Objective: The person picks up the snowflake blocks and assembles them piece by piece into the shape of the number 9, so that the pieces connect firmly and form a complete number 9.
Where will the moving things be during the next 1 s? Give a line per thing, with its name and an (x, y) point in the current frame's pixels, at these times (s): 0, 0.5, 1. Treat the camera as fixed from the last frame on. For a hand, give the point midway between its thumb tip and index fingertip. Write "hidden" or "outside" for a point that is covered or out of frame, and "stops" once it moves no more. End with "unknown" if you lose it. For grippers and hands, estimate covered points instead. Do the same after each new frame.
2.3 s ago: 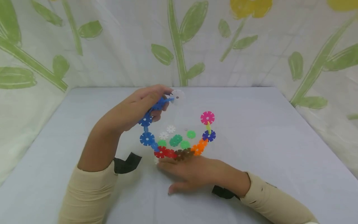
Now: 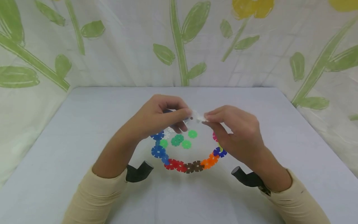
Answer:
multicolored snowflake block assembly: (187, 144) (187, 143) (182, 127)
white snowflake block: (202, 118) (198, 118) (188, 92)
left hand: (189, 117) (188, 116) (175, 97)
right hand: (203, 120) (198, 120) (205, 108)

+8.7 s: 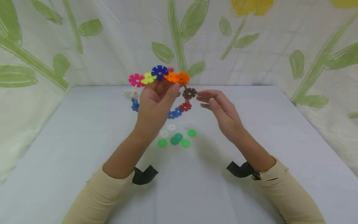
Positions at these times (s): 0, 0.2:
multicolored snowflake block assembly: (161, 95) (148, 91)
white snowflake block: (133, 88) (118, 86)
left hand: (174, 80) (161, 71)
right hand: (200, 100) (188, 119)

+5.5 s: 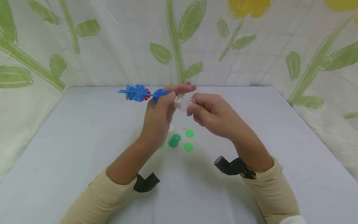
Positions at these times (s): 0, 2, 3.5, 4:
multicolored snowflake block assembly: (157, 95) (164, 111) (149, 104) hidden
white snowflake block: (183, 104) (188, 98) (180, 92) hidden
white snowflake block: (171, 129) hidden (193, 94) hidden
left hand: (180, 91) (188, 99) (180, 94) unknown
right hand: (188, 112) (186, 123) (187, 94) unknown

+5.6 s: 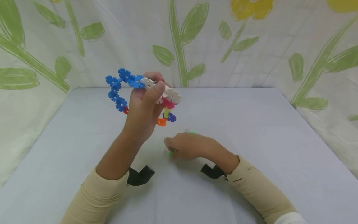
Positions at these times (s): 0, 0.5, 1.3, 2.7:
multicolored snowflake block assembly: (142, 100) (135, 97) (141, 100) hidden
white snowflake block: (166, 92) (161, 94) (160, 97) hidden
white snowflake block: (175, 96) (168, 98) (175, 105) hidden
light green snowflake block: (172, 153) (183, 110) (184, 114) hidden
left hand: (162, 83) (157, 83) (169, 92) unknown
right hand: (169, 155) (179, 107) (183, 107) unknown

